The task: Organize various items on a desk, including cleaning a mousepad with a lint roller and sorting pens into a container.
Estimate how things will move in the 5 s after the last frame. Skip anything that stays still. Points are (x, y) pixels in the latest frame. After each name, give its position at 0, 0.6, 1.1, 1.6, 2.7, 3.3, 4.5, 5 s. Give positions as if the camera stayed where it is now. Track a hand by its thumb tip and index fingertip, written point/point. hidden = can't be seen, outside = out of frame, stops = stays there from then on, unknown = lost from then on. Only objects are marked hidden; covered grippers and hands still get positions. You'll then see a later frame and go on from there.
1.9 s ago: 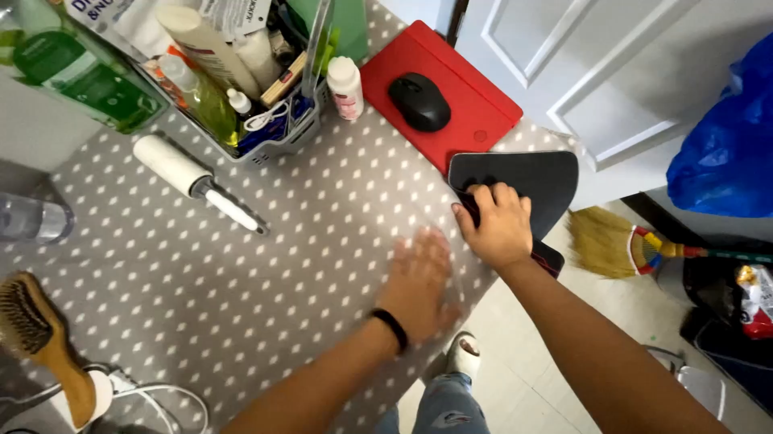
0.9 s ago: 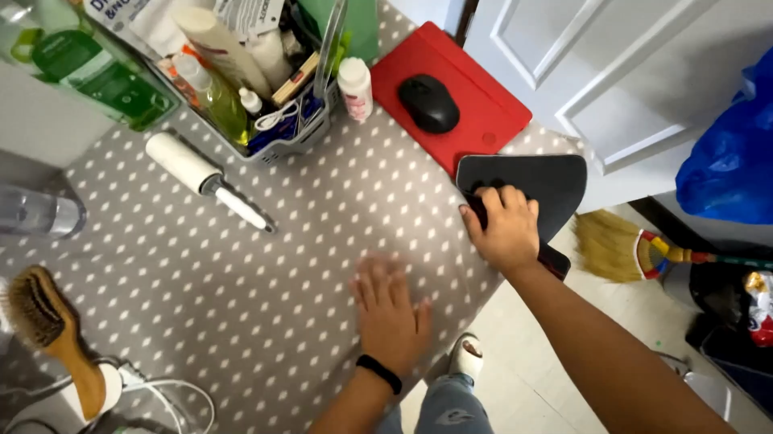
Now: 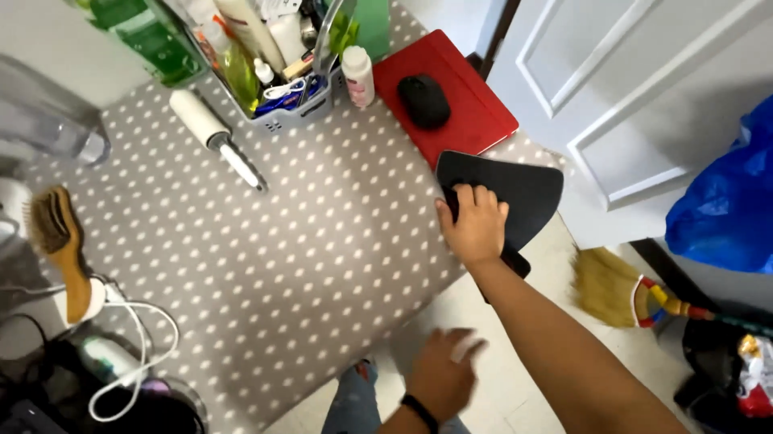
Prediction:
black mousepad with red logo: (505, 205) (502, 205) (508, 206) (512, 224) (628, 287) (432, 261) (359, 226) (363, 223)
left hand: (468, 367)/(480, 346) (430, 360)/(439, 347) (462, 325)/(471, 306) (468, 345)/(471, 333) (575, 344)/(555, 331) (339, 248)/(368, 236) (305, 245)/(299, 235) (309, 260)/(303, 253)
right hand: (439, 203)/(458, 191) (439, 203)/(456, 189) (449, 201)/(467, 190) (526, 190)/(520, 185) (673, 247)/(659, 247) (496, 170)/(482, 173) (437, 227)/(448, 219) (422, 201)/(436, 191)

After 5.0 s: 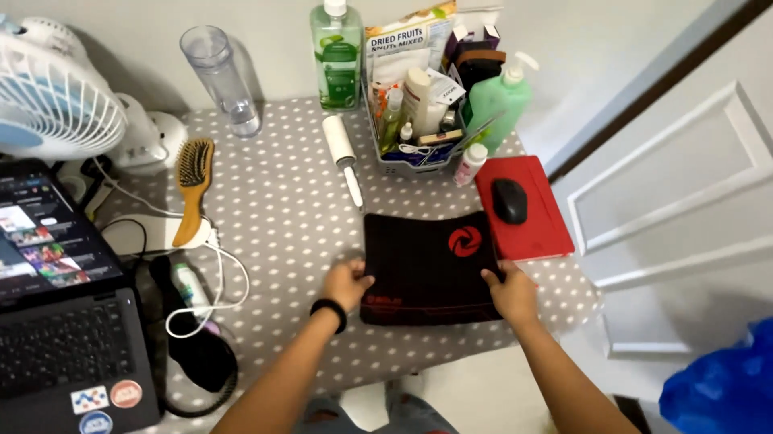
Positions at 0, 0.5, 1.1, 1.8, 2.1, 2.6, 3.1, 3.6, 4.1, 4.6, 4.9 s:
black mousepad with red logo: (430, 270) (432, 281) (432, 289) stops
black computer mouse: (508, 200) (508, 200) (504, 195) (436, 278) stops
white lint roller: (344, 159) (344, 159) (344, 159) (344, 159) (344, 153) (364, 145) (404, 181) (442, 204) (444, 212) (456, 220) (440, 226)
left hand: (372, 280)/(368, 272) (370, 313)/(366, 302) (370, 328)/(365, 323) (377, 334)/(365, 333) (379, 332)/(367, 332) (384, 328)/(375, 328) (369, 276)/(367, 270) (381, 275)/(379, 239) (383, 275)/(374, 234) stops
right hand: (483, 273)/(495, 271) (504, 242)/(514, 232) (495, 203)/(511, 176) (411, 219)/(416, 212) (352, 195)/(363, 184) (366, 169)/(377, 178) (424, 201)/(429, 185) (455, 221)/(464, 218) (458, 231)/(469, 224) (469, 244)/(483, 244) (462, 247)/(471, 237)

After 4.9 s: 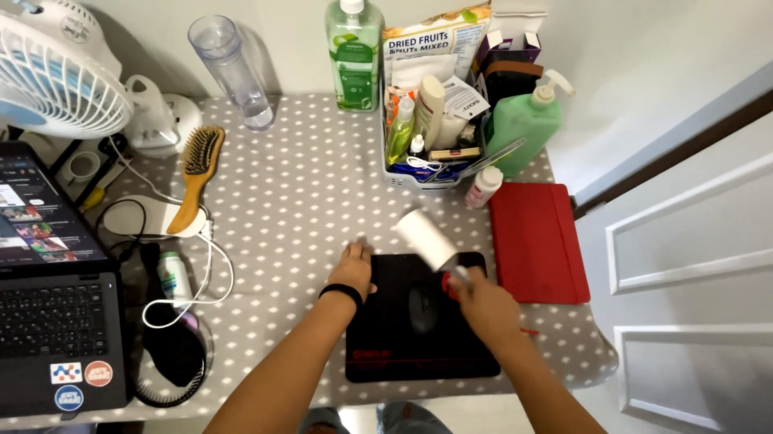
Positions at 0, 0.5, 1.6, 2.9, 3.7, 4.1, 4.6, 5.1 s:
white lint roller: (437, 252) (457, 247) (426, 229) (362, 167) (358, 151) (321, 161) (322, 171) (334, 182)
left hand: (373, 292)/(366, 247) (372, 290)/(365, 246) (371, 292)/(363, 248) (292, 219)/(298, 189) (267, 213)/(267, 209) (260, 210)/(265, 205) (257, 214)/(261, 202) (271, 194)/(275, 190)
right hand: (457, 278)/(472, 268) (471, 275)/(487, 280) (433, 252)/(453, 253) (377, 201)/(393, 200) (360, 187)/(373, 193) (339, 200)/(358, 198) (342, 210)/(363, 209) (339, 227)/(355, 230)

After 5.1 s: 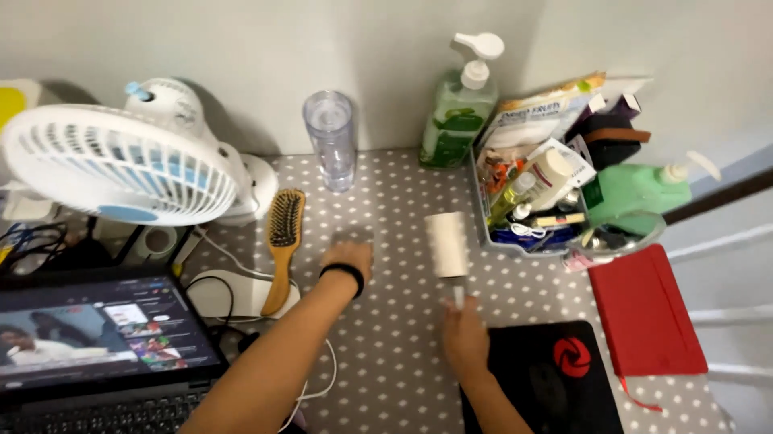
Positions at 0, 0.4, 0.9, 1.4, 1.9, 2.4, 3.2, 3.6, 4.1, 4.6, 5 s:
white lint roller: (451, 263) (529, 281) (531, 282) (531, 279) (534, 280) (531, 280) outside outside outside (704, 417) (710, 422)
left hand: (364, 266)/(363, 259) (438, 224)/(440, 226) (438, 212)/(440, 211) (446, 198)/(447, 196) (456, 199)/(455, 193) (448, 230)/(446, 225) outside outside outside/(549, 414) (335, 423)/(337, 405) (309, 386)/(299, 355)
right hand: (445, 304)/(457, 303) (496, 309)/(495, 317) (498, 307)/(495, 317) (497, 305)/(494, 314) (498, 307)/(495, 316) (497, 307)/(494, 314) outside outside outside (662, 412)/(666, 405) (558, 359)/(560, 350)

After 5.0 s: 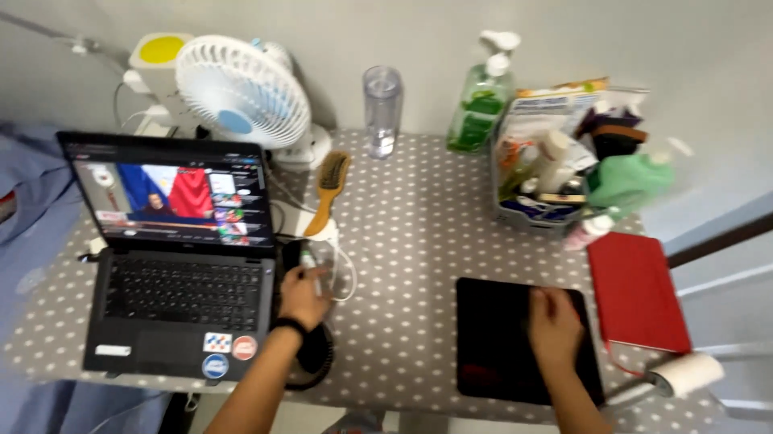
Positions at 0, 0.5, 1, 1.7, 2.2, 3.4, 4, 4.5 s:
black fabric eye mask: (312, 344) (320, 236) (419, 257) (385, 289) (415, 296) (440, 302) (431, 329) (419, 336)
small white bottle with green cap: (310, 265) (318, 261) (326, 257) (472, 251) (569, 242) stops
small round purple and white case: hidden (308, 323) (308, 323) (308, 323) (308, 323) (319, 307) (319, 319) (317, 311)
left hand: (327, 294)/(323, 268) (326, 249)/(322, 227) (342, 268)/(324, 239) (459, 282)/(441, 228) (400, 315)/(397, 267) (325, 308)/(321, 302) (323, 333)/(320, 302) (328, 315)/(315, 303)
right hand: (537, 292)/(541, 290) (357, 275)/(356, 267) (408, 251)/(424, 256) (465, 266)/(470, 255) (557, 249)/(578, 243) (426, 293)/(424, 271) (405, 326)/(390, 298) (387, 322)/(374, 310)

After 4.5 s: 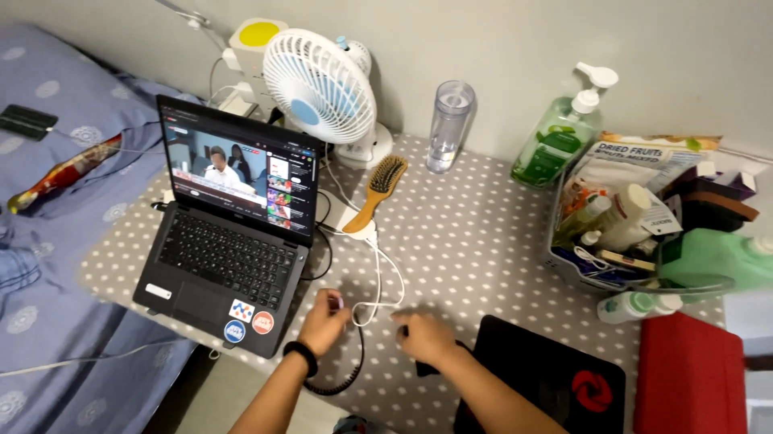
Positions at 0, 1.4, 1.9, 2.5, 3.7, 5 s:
black fabric eye mask: (429, 359) (573, 332) outside (639, 378) (572, 334) outside
small round purple and white case: (337, 305) (493, 185) (579, 285) (501, 276) (403, 283) outside
left hand: (347, 311)/(338, 296) (490, 187)/(495, 173) (596, 267)/(594, 288) (506, 282)/(507, 287) (390, 255)/(407, 261) outside
right hand: (402, 335)/(392, 319) (571, 292)/(572, 297) outside (579, 332)/(582, 331) (523, 288)/(525, 287) outside

